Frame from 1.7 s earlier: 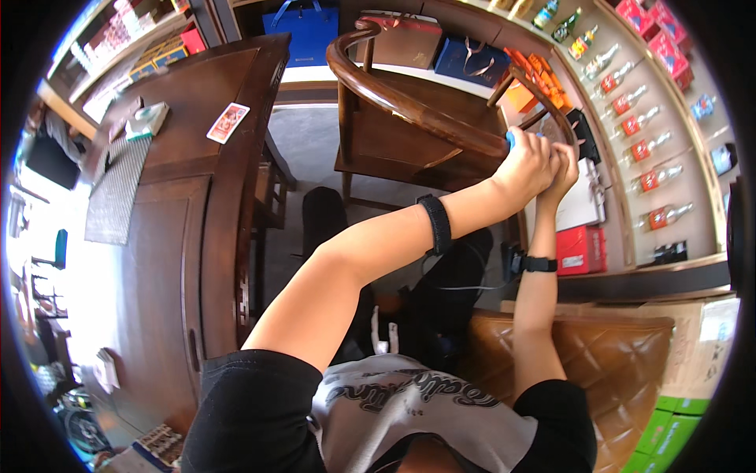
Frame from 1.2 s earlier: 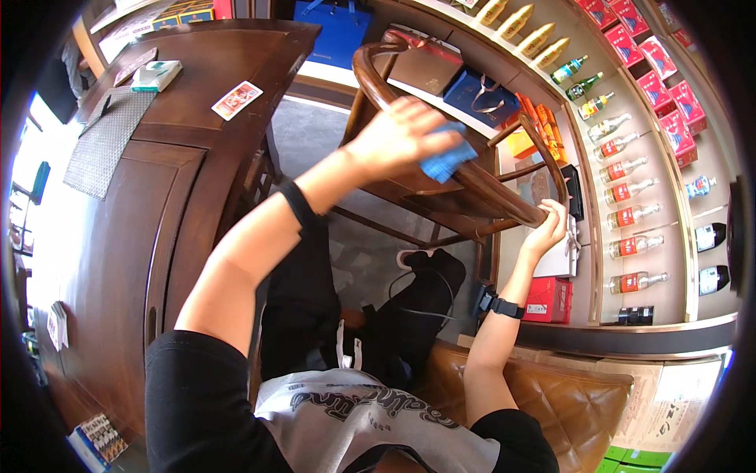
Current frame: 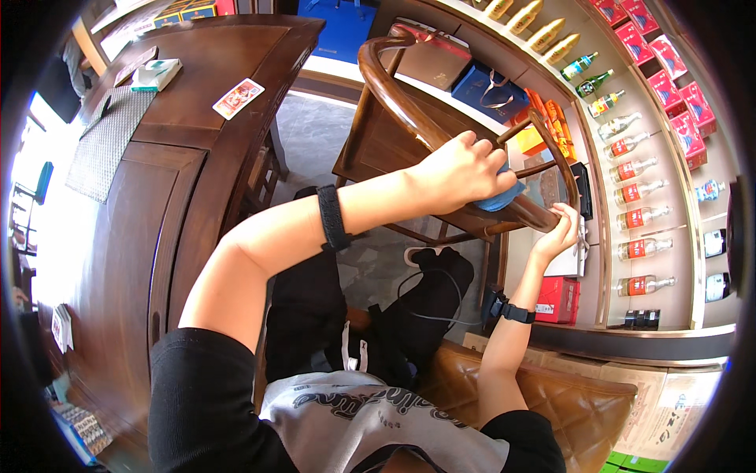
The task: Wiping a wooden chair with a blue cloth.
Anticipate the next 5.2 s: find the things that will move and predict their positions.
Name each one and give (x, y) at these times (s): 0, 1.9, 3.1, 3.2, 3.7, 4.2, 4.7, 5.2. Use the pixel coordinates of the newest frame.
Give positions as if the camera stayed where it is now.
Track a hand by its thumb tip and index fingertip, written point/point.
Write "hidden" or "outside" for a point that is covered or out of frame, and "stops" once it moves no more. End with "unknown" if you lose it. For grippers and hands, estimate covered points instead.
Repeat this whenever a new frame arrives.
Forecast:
blue cloth: (501, 190) (455, 157) (498, 191) (491, 189) (407, 111) (371, 77) (478, 178) (518, 201)
left hand: (477, 182)/(495, 175) (443, 152)/(465, 144) (468, 174)/(493, 170) (470, 177)/(497, 172) (404, 116)/(420, 99) (368, 89)/(383, 68) (457, 174)/(486, 164) (517, 211)/(535, 199)
right hand: (566, 216)/(557, 205) (561, 218)/(553, 207) (559, 210)/(551, 205) (559, 214)/(551, 208) (558, 210)/(550, 203) (555, 207)/(548, 200) stops

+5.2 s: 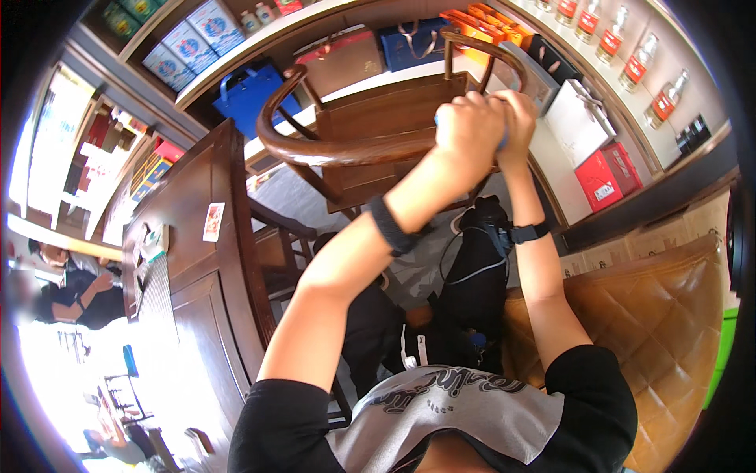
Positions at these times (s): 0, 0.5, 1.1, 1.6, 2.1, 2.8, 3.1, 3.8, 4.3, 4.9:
blue cloth: (469, 127) (399, 147) (475, 132) (516, 136) (493, 139) (460, 145) (465, 143) (472, 145) (532, 104) (516, 129)
left hand: (477, 135)/(482, 112) (392, 165)/(399, 124) (455, 151)/(456, 123) (507, 157)/(500, 90) (479, 138)/(476, 114) (446, 161)/(444, 126) (432, 159)/(438, 130) (427, 155)/(436, 143) (437, 150)/(437, 139) (435, 151)/(440, 143)
right hand: (500, 101)/(491, 99) (498, 103)/(489, 101) (525, 102)/(504, 94) (522, 138)/(530, 113) (487, 112)/(484, 95) (465, 158)/(456, 114) (462, 160)/(455, 121) (474, 152)/(460, 120) (537, 111)/(515, 89) (514, 130)/(502, 107)

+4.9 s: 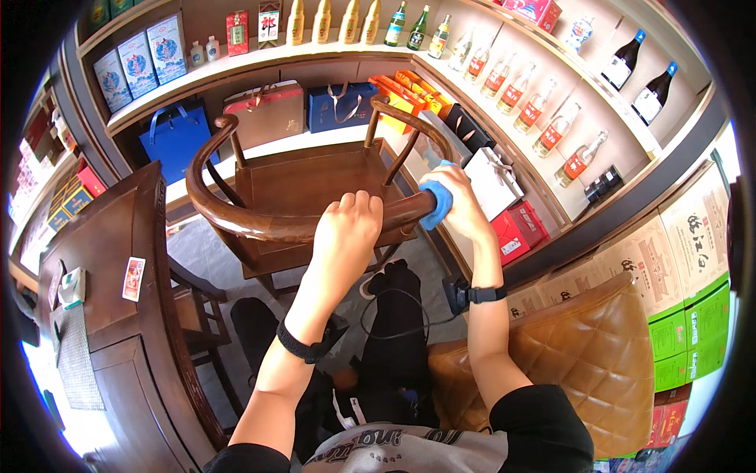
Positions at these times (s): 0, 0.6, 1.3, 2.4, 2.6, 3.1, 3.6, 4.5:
blue cloth: (436, 202) (456, 164) (445, 189) (440, 158) (398, 186) (264, 208) (403, 189) (335, 250)
left hand: (362, 224)/(369, 218) (363, 229)/(371, 218) (367, 225)/(370, 215) (373, 221)/(375, 216) (372, 220)/(371, 207) (227, 198)/(236, 198) (229, 197)/(242, 193) outside
right hand: (434, 203)/(426, 182) (449, 170)/(440, 152) (441, 181)/(445, 160) (435, 157)/(435, 157) (382, 189)/(396, 183) (255, 205)/(289, 202) (407, 170)/(414, 170) (347, 260)/(338, 240)

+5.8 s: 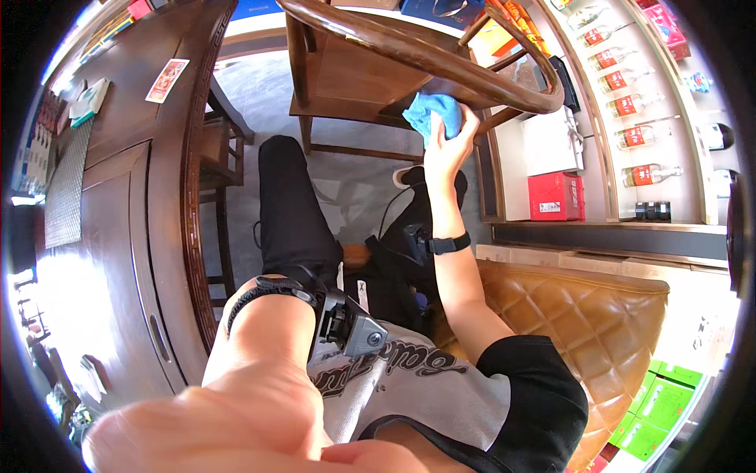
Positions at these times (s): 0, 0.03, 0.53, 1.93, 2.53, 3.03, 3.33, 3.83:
blue cloth: (431, 116) (430, 112) (412, 117) (426, 145) (368, 141) (376, 142) (358, 156) (429, 190)
left hand: (424, 417)/(382, 436) (420, 410)/(379, 429) outside (357, 256)/(361, 258) (340, 232)/(346, 235) (357, 226)/(360, 232) (339, 188)/(336, 157) (414, 194)/(406, 171)
right hand: (436, 112)/(458, 104) (435, 108)/(460, 102) (415, 110)/(428, 110) (430, 133)/(434, 145) (375, 128)/(375, 131) (374, 127)/(376, 129) (365, 143)/(356, 145) (459, 191)/(435, 164)

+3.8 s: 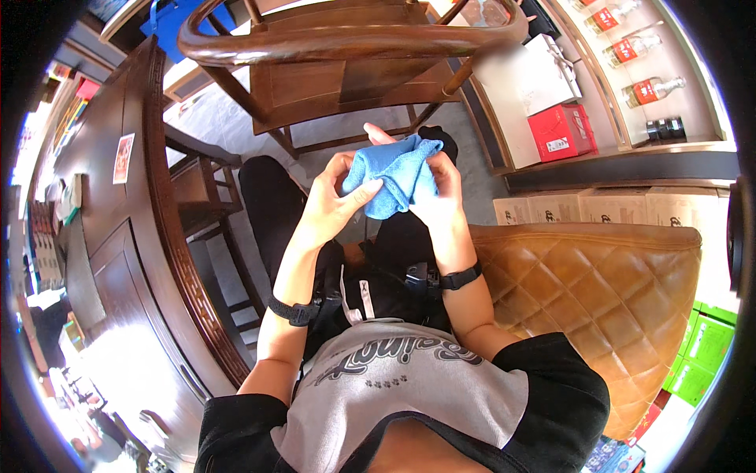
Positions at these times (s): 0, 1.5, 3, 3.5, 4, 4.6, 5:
blue cloth: (393, 175) (208, 61) (292, 122) (282, 74) (297, 123) (270, 71) (289, 111)
left hand: (379, 185)/(369, 160) (234, 64)/(202, 46) (309, 118)/(284, 113) (295, 62)/(261, 54) (312, 120)/(289, 117) (294, 59)/(258, 56) (306, 102)/(284, 97)
right hand: (423, 168)/(389, 147) (460, 16)/(442, 27) (557, 49)/(530, 50) (570, 54)/(538, 56) (564, 49)/(535, 50) (565, 52)/(534, 52) (569, 58)/(538, 56)

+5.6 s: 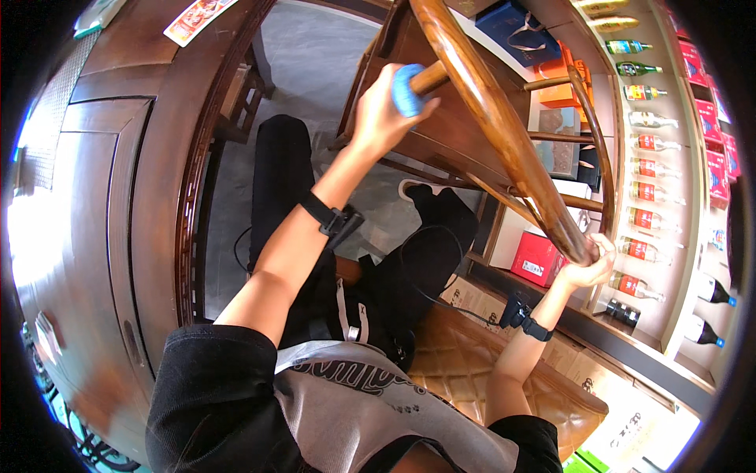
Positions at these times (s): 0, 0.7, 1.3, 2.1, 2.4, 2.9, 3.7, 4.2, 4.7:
blue cloth: (406, 91) (373, 112) (426, 77) (371, 109) (364, 116) (418, 84) (365, 116) (355, 136) (369, 185)
left hand: (437, 103)/(413, 71) (394, 121)/(377, 101) (456, 95)/(434, 53) (394, 115)/(374, 98) (383, 125)/(368, 108) (448, 94)/(424, 63) (379, 120)/(362, 102) (348, 156)/(348, 128) (365, 188)/(360, 170)
right hand: (615, 259)/(597, 236) (612, 258)/(597, 237) (598, 243)/(595, 234) (602, 255)/(592, 236) (602, 253)/(592, 238) (604, 253)/(596, 237) (613, 266)/(593, 243) (613, 262)/(595, 239) (607, 250)/(595, 232)

